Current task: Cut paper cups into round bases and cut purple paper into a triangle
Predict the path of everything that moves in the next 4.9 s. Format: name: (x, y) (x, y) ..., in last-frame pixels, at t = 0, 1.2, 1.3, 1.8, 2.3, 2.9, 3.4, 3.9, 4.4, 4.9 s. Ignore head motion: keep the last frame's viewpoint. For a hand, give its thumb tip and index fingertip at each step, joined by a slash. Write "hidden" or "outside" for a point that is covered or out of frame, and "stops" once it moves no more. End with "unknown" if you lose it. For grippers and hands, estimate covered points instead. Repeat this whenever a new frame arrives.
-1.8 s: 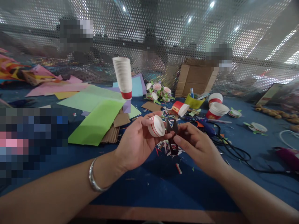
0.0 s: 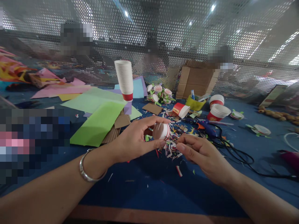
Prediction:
white paper cup base with red stripes: (162, 132) (158, 131) (159, 132) (161, 132) (162, 135) (159, 134) (157, 133) (169, 151) (165, 162) (165, 172)
small metal scissors: (177, 141) (174, 142) (174, 142) (179, 140) (179, 141) (178, 141) (180, 136) (182, 141) (181, 150) (182, 158)
left hand: (168, 142)/(170, 124) (164, 139)/(166, 125) (166, 139)/(164, 125) (170, 144)/(166, 125) (168, 147)/(170, 128) (162, 142)/(172, 129) (165, 134)/(166, 129) (182, 150)/(174, 158) (168, 163)/(165, 167) (169, 178)/(168, 176)
right hand: (176, 143)/(179, 154) (173, 145)/(179, 155) (173, 144)/(179, 155) (178, 140)/(180, 150) (178, 142)/(184, 154) (176, 145)/(183, 155) (177, 138)/(181, 147) (173, 147)/(176, 146) (171, 158)/(179, 160) (172, 174)/(179, 171)

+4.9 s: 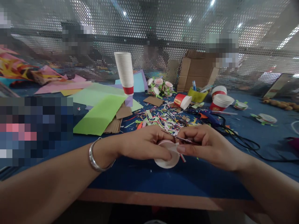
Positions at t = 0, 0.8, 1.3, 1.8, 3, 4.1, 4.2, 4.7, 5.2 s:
white paper cup base with red stripes: (167, 154) (166, 130) (169, 131) (169, 135) (174, 133) (176, 135) (176, 135) (173, 136) (171, 137)
small metal scissors: (184, 139) (185, 119) (181, 124) (184, 128) (187, 126) (189, 127) (189, 126) (187, 129) (186, 129)
left hand: (172, 160)/(171, 158) (175, 129)/(172, 133) (177, 130)/(177, 132) (178, 132)/(179, 136) (178, 128)/(176, 140) (182, 132)/(178, 142) (184, 135)/(177, 143) (186, 137)/(174, 142) (183, 140)/(175, 143)
right hand: (174, 154)/(182, 153) (183, 119)/(180, 130) (179, 129)/(182, 135) (180, 135)/(184, 141) (185, 133)/(192, 140) (188, 133)/(200, 143) (188, 133)/(199, 142) (185, 135)/(198, 144) (183, 135)/(195, 144)

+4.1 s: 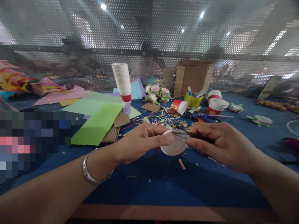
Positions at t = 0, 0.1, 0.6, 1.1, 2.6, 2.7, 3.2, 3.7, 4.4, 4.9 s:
white paper cup base with red stripes: (173, 142) (173, 143) (170, 144) (169, 145) (171, 143) (171, 143) (171, 141) (168, 135) (169, 138) (178, 147)
small metal scissors: (186, 133) (185, 133) (184, 136) (183, 136) (180, 133) (180, 132) (181, 128) (179, 127) (182, 130) (186, 129)
left hand: (178, 139)/(175, 150) (180, 142)/(174, 150) (183, 144)/(172, 150) (180, 147)/(173, 151) (175, 136)/(172, 147) (176, 134)/(172, 148) (178, 137)/(175, 142) (177, 135)/(169, 131) (182, 164)/(177, 139) (176, 146)/(177, 145)
right hand: (185, 140)/(198, 149) (184, 140)/(196, 148) (182, 142)/(196, 151) (181, 142)/(193, 150) (175, 140)/(182, 143) (175, 138)/(182, 142) (175, 135)/(179, 139) (174, 133)/(179, 136) (176, 138)/(178, 139) (176, 138)/(180, 135)

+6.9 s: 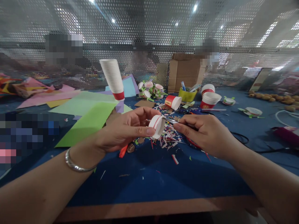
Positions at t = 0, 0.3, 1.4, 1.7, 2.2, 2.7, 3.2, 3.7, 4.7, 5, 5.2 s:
white paper cup base with red stripes: (157, 126) (156, 130) (154, 126) (154, 127) (154, 127) (151, 125) (162, 136) (161, 138) (158, 128) (159, 131) (158, 130)
left hand: (159, 131)/(160, 117) (159, 134)/(162, 120) (154, 132)/(158, 116) (156, 133)/(161, 117) (152, 131)/(161, 116) (144, 123)/(159, 117) (168, 137)/(165, 125) (168, 142)/(168, 129) (165, 126)/(153, 121) (165, 128)/(153, 124) (164, 128)/(152, 123)
right hand: (174, 125)/(183, 136) (173, 127)/(186, 138) (172, 129)/(184, 139) (172, 129)/(187, 140) (173, 131)/(187, 142) (174, 136)/(191, 143) (166, 134)/(173, 135) (166, 141)/(175, 142) (168, 129)/(174, 134) (168, 133)/(177, 137) (169, 132)/(178, 137)

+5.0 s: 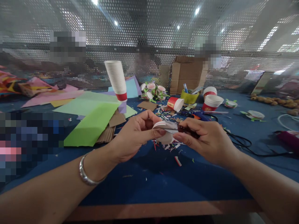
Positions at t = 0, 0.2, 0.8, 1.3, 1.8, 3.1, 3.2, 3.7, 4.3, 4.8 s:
white paper cup base with red stripes: (164, 132) (162, 132) (162, 134) (155, 128) (154, 129) (153, 131) (152, 132) (152, 130) (153, 136) (152, 136)
small metal scissors: (177, 128) (177, 127) (177, 128) (177, 125) (178, 127) (176, 130) (175, 130) (178, 128) (174, 131) (173, 133)
left hand: (170, 130)/(158, 125) (169, 130)/(156, 124) (169, 130)/(156, 125) (163, 123)/(153, 120) (161, 130)/(154, 126) (161, 123)/(151, 122) (161, 124)/(151, 123) (161, 123)/(155, 124) (160, 133)/(157, 117) (157, 137)/(160, 118)
right hand: (173, 135)/(181, 139) (173, 134)/(182, 138) (172, 134)/(182, 139) (175, 130)/(185, 138) (176, 130)/(187, 140) (174, 131)/(186, 143) (174, 132)/(185, 144) (176, 131)/(188, 141) (173, 135)/(187, 144) (172, 137)/(187, 146)

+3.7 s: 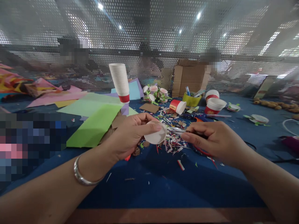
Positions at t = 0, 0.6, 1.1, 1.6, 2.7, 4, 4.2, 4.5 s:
white paper cup base with red stripes: (155, 133) (157, 139) (156, 138) (157, 139) (162, 144) (168, 134) (168, 135) (168, 138)
small metal scissors: (181, 131) (178, 134) (176, 136) (176, 136) (181, 133) (179, 128) (179, 128) (181, 130)
left hand: (164, 125)/(158, 126) (163, 136)/(161, 119) (161, 139)/(163, 121) (160, 141)/(164, 122) (173, 139)/(166, 135) (171, 127)/(162, 123) (172, 127)/(162, 125) (173, 129)/(162, 126)
right hand: (180, 134)/(191, 144) (177, 138)/(190, 147) (175, 140)/(190, 149) (175, 140)/(192, 149) (173, 141)/(181, 144) (178, 132)/(183, 143) (178, 133)/(185, 144) (178, 135)/(187, 145)

